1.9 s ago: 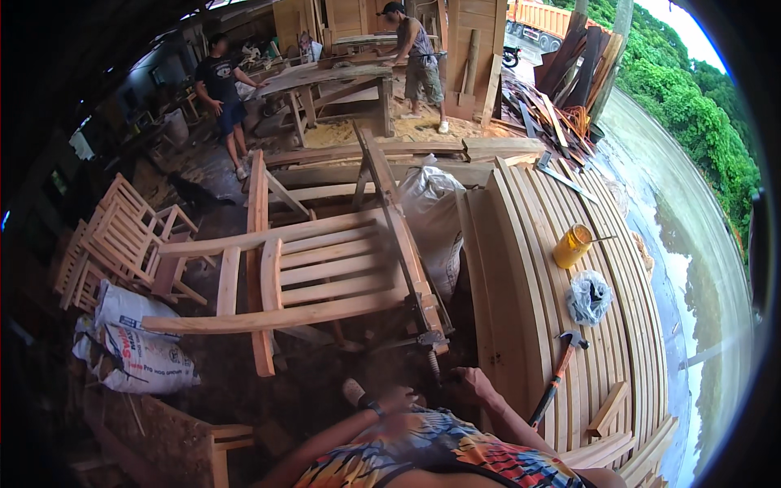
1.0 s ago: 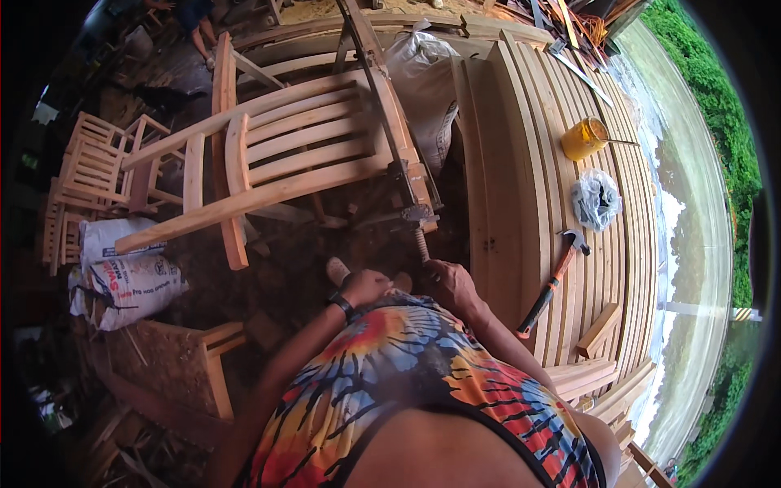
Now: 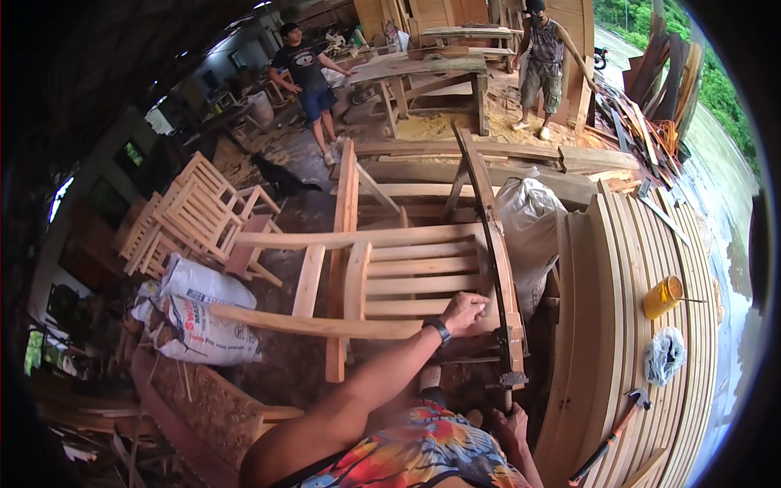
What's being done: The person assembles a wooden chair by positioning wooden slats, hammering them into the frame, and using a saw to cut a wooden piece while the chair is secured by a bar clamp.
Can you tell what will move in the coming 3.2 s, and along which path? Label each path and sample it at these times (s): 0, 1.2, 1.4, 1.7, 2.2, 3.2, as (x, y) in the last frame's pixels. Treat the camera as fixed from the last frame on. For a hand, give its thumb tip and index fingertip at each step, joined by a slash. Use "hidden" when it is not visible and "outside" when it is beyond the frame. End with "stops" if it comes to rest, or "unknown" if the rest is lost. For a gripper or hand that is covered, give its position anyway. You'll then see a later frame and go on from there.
long metal bar clamp: (493, 262) (493, 270) (465, 284) (402, 299) (360, 282) (353, 266)
left hand: (487, 304)/(493, 303) (496, 244)/(495, 249) (460, 259)/(459, 266) (403, 296)/(400, 305) (362, 264)/(362, 271) (361, 246)/(366, 249)
right hand: (499, 412)/(507, 411) (489, 435)/(492, 436) (454, 446)/(460, 449) (414, 469)/(421, 471) (371, 450)/(382, 451) (337, 413)/(347, 416)

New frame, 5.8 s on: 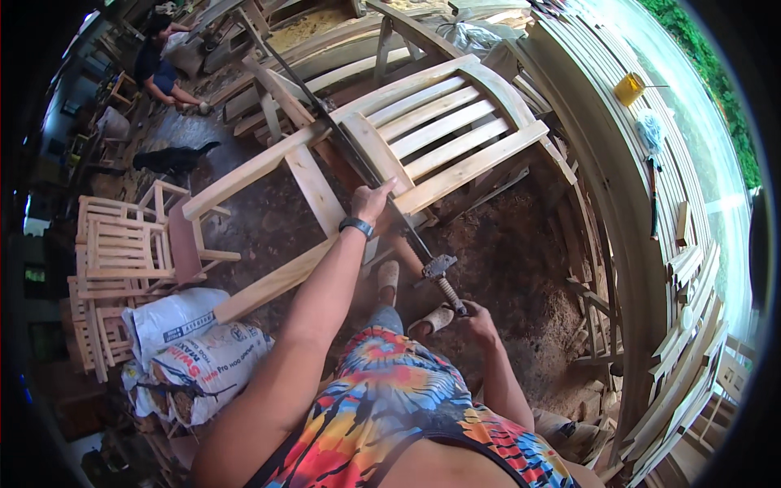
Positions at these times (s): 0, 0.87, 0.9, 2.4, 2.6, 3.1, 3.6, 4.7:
long metal bar clamp: (372, 181) (347, 148) (348, 147) (368, 147) stops
slatted wooden chair back frame: (378, 156) (381, 162) (382, 161) (377, 162) (376, 164) (389, 136) (414, 134) (416, 133)
left hand: (393, 180)/(381, 191) (315, 187)/(318, 194) (316, 188)/(318, 195) (282, 161)/(295, 168) (280, 156)/(283, 167) (284, 136)/(285, 143) (312, 131)/(313, 145) (335, 155)/(337, 166)
right hand: (456, 319)/(455, 303) (425, 276)/(428, 259) (426, 276)/(429, 259) (478, 156)/(471, 164) (475, 152)/(471, 163) (494, 125)/(492, 134) (507, 135)/(506, 142) (520, 134)/(517, 147)

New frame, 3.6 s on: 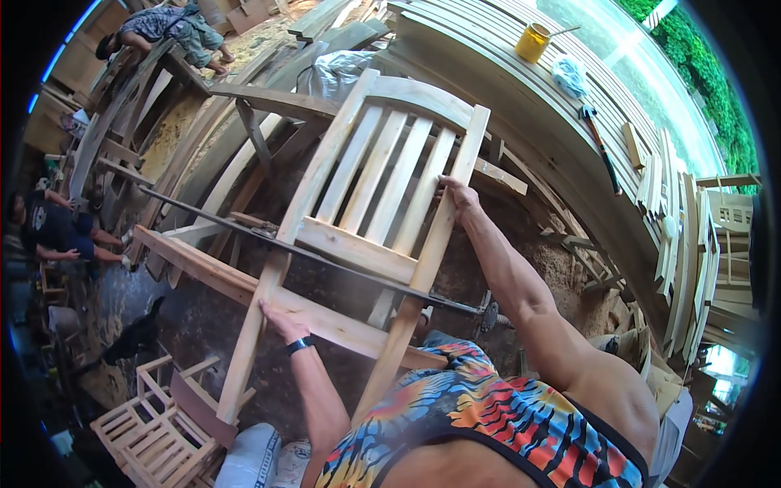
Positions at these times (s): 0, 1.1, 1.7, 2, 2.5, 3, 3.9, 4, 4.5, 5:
long metal bar clamp: (348, 270) (348, 270) (348, 270) (348, 270) (355, 264) (348, 291) (341, 296) (335, 306) (339, 297) (353, 289)
left hand: (258, 299)/(264, 300) (293, 303)/(301, 310) (328, 357)/(335, 364) (366, 364)/(353, 362) (341, 231)/(334, 240) (336, 253)/(331, 263) (387, 275)/(391, 280) (389, 274)/(391, 279) (387, 274)/(386, 276) (384, 277)/(390, 285)
right hand: (440, 177)/(441, 182) (451, 166)/(450, 174) (472, 188)/(473, 192) (532, 315)/(509, 300) (495, 317)/(496, 302) (491, 336)/(491, 323) (496, 390)/(497, 373) (525, 384)/(526, 356) (547, 301)/(548, 291) (526, 259)/(532, 261)

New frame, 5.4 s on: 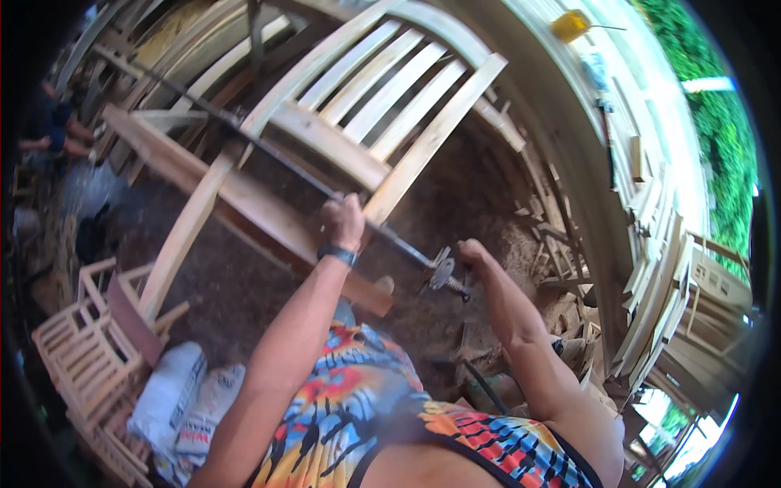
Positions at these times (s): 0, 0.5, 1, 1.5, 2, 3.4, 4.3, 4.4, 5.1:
orange and black claw hammer: (608, 140) (608, 140) (608, 140) (608, 140) (608, 140) (445, 344) (342, 339) (329, 334) (183, 72)
left hand: (351, 196)/(356, 204) (349, 204)/(351, 211) (353, 212)/(347, 208) (346, 204)/(345, 206) (324, 229)/(307, 228) (158, 219)/(160, 235) (178, 220)/(180, 227) (178, 219)/(182, 226) (175, 216)/(182, 221)
right hand: (457, 243)/(461, 253) (457, 273)/(457, 268) (450, 276)/(452, 279) (439, 289)/(436, 295) (476, 222)/(476, 222) (468, 333)/(455, 344) (375, 328)/(375, 339) (367, 334)/(372, 341) (211, 70)/(209, 64)

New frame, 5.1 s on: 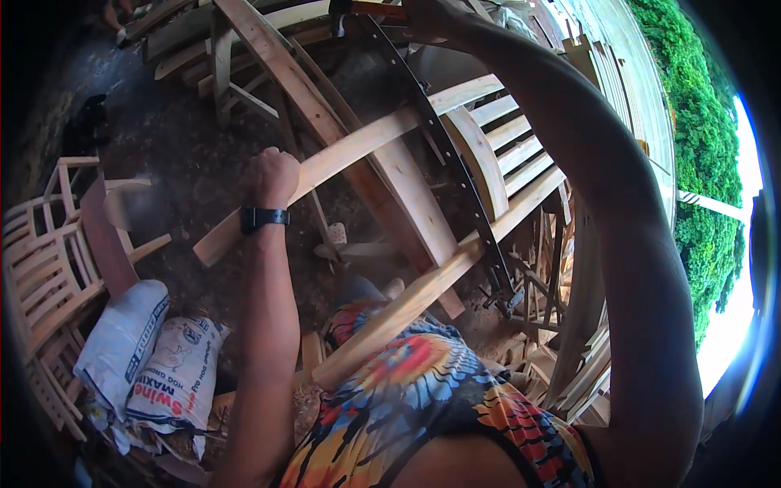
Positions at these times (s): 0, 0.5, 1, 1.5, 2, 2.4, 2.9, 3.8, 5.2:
orange and black claw hammer: (384, 11) (386, 75) (558, 173) (558, 275) (569, 281) (549, 285) (533, 280) (539, 285) (570, 238)
left hand: (283, 153)/(278, 161) (272, 152)/(265, 157) (360, 172)/(340, 150) (427, 252)/(422, 244) (438, 239)/(432, 235) (440, 239)/(436, 235) (446, 242)/(443, 239) (425, 247)/(417, 226) (443, 241)/(434, 225)
right hand: (416, 34)/(412, 25) (423, 77)/(411, 67) (545, 200)/(550, 190) (542, 284)/(546, 283) (548, 304)/(544, 294) (532, 301)/(531, 292) (516, 297)/(516, 290) (515, 306)/(518, 309) (555, 261)/(562, 247)

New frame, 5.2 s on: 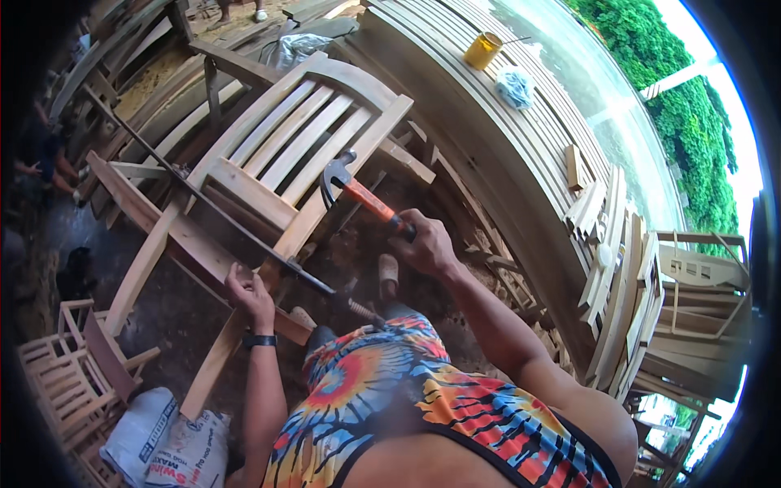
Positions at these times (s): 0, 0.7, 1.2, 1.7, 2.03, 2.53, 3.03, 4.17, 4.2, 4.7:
orange and black claw hammer: (372, 204) (343, 139) stops
handful of small nails: hidden hidden hidden hidden hidden hidden (524, 79) (400, 162) (398, 165) (347, 218)
left hand: (250, 278)/(234, 268) (265, 358)/(255, 360) (283, 356)/(270, 362) (283, 346)/(269, 352) (278, 350)/(265, 357) (260, 301)/(252, 304) (437, 122)/(441, 120) (373, 149)/(392, 143) (371, 152)/(390, 144) (333, 217)/(344, 211)
right hand: (389, 242)/(395, 219) (455, 71)/(455, 63) (510, 91)/(506, 84) (503, 87)/(497, 80) (498, 87)/(496, 86) (510, 86)/(509, 86) (524, 81)/(520, 81) (418, 146)/(412, 143) (415, 152)/(409, 147) (363, 198)/(358, 193)

